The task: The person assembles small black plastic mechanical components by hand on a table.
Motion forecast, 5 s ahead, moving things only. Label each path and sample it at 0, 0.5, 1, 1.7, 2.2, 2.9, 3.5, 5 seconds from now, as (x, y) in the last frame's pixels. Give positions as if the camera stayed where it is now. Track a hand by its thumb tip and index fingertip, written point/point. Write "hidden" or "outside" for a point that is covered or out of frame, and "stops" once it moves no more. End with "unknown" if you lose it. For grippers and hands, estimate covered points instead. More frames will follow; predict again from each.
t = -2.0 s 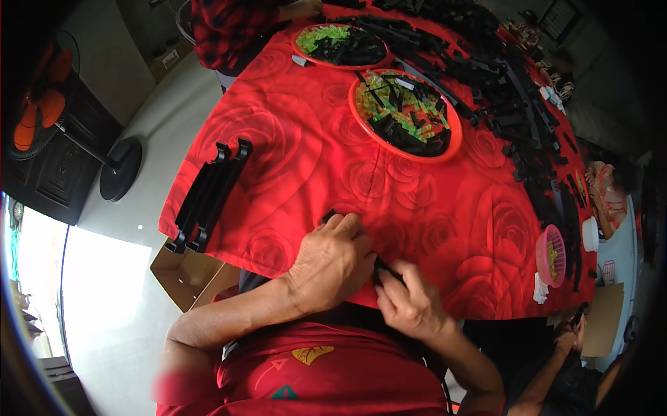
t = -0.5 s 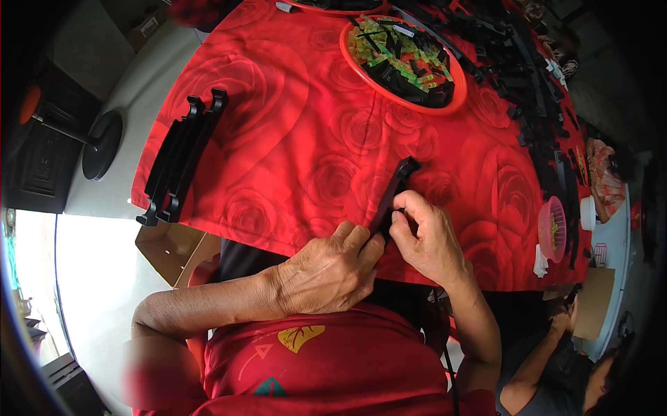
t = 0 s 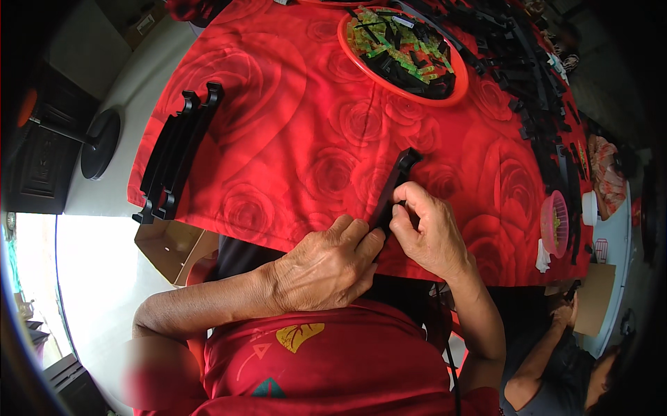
long black plastic bracket: (382, 211) (379, 230) (378, 229) (374, 236) (371, 232) (378, 232) (377, 238) (393, 256)
left hand: (367, 266)/(383, 234) (380, 232)/(372, 215) (386, 232)/(395, 226) (379, 233)/(388, 234) (378, 223)/(390, 226) (387, 232)/(394, 237) (381, 229)/(394, 234) (377, 261)/(386, 262)
right hand: (395, 209)/(396, 200) (394, 223)/(392, 211) (380, 253)/(379, 224) (373, 259)/(378, 229) (369, 271)/(377, 228) (363, 266)/(380, 225) (364, 269)/(383, 229) (430, 230)/(434, 219)

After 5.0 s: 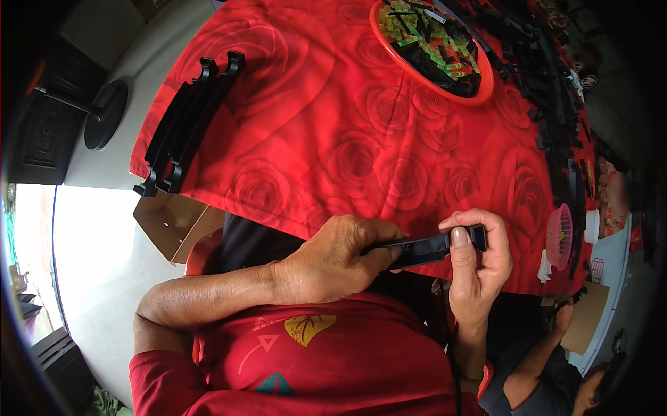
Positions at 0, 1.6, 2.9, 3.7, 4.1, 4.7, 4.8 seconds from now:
long black plastic bracket: (412, 251) (207, 131) stops
long black plastic bracket: hidden hidden (514, 151) (398, 209) (404, 219) (408, 235) (409, 235)
left hand: (395, 255)/(403, 256) (299, 172)/(298, 103) (323, 209)/(333, 168) (376, 223)/(391, 190) (362, 227)/(375, 216) (361, 242)/(376, 231) (363, 240)/(376, 230)

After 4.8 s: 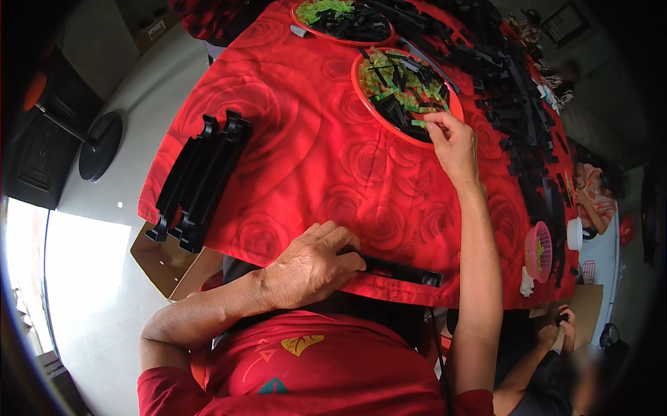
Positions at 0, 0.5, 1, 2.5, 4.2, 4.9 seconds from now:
long black plastic bracket: (388, 268) (380, 257) stops
small green level vial: (420, 124) (402, 262) (384, 250) (388, 259) stops
long black plastic bracket: (175, 176) (175, 176) (175, 176) (180, 160) (218, 143) (193, 156)
left hand: (349, 275)/(360, 266) (349, 270)/(354, 256) (298, 263)/(310, 244) (217, 180)/(186, 163) (225, 104)/(228, 96) (165, 152)/(164, 136)
right hand: (428, 124)/(426, 117) (415, 262)/(417, 255) (395, 262)/(394, 255) (443, 318)/(441, 310) (537, 332)/(536, 326) (439, 342)/(430, 347)

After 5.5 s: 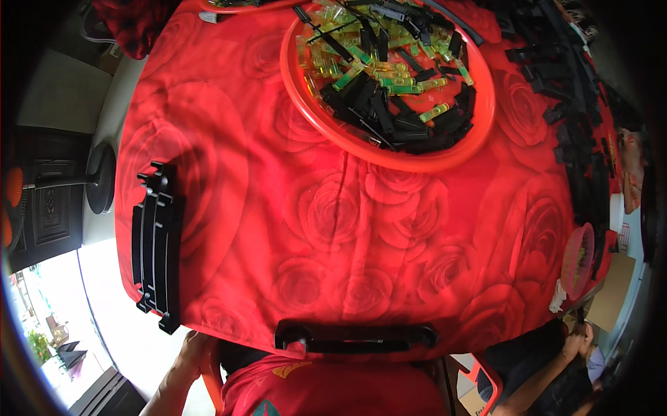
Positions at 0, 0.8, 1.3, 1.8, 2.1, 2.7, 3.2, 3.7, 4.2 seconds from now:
long black plastic bracket: (355, 338) (355, 338) (355, 338) (368, 332) stops
left hand: (206, 322)/(218, 326) (217, 314)/(225, 317) (272, 369)/(263, 360) (337, 334)/(347, 317) (334, 337)/(348, 325) (338, 339)/(352, 328) (337, 345)/(353, 338) (332, 345)/(350, 339) (329, 347)/(348, 341)
right hand: (434, 345)/(427, 355) (444, 343)/(437, 353) (430, 365)/(435, 365) (388, 329)/(397, 330) (389, 338)/(392, 332) (385, 339)/(390, 336) (382, 338)/(387, 336) (395, 341)/(391, 336) (398, 338)/(389, 339)

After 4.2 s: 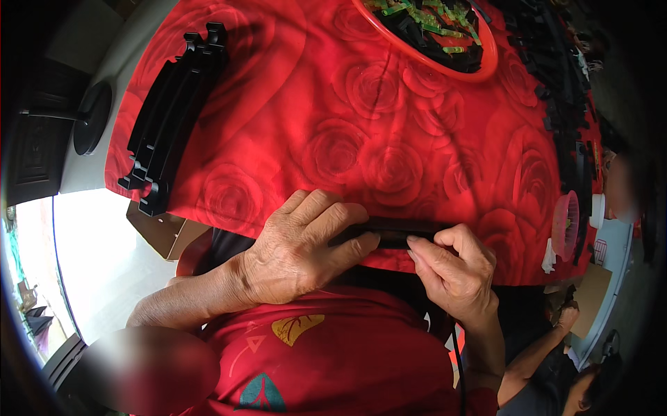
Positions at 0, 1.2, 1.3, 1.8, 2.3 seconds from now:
left hand: (343, 253)/(372, 236) (339, 272)/(376, 248) (338, 274)/(374, 249) (341, 269)/(376, 251) (372, 262)/(381, 203)
right hand: (416, 249)/(413, 239) (417, 253)/(406, 243) (416, 254)/(405, 243) (416, 253)/(407, 242) (431, 255)/(419, 246)

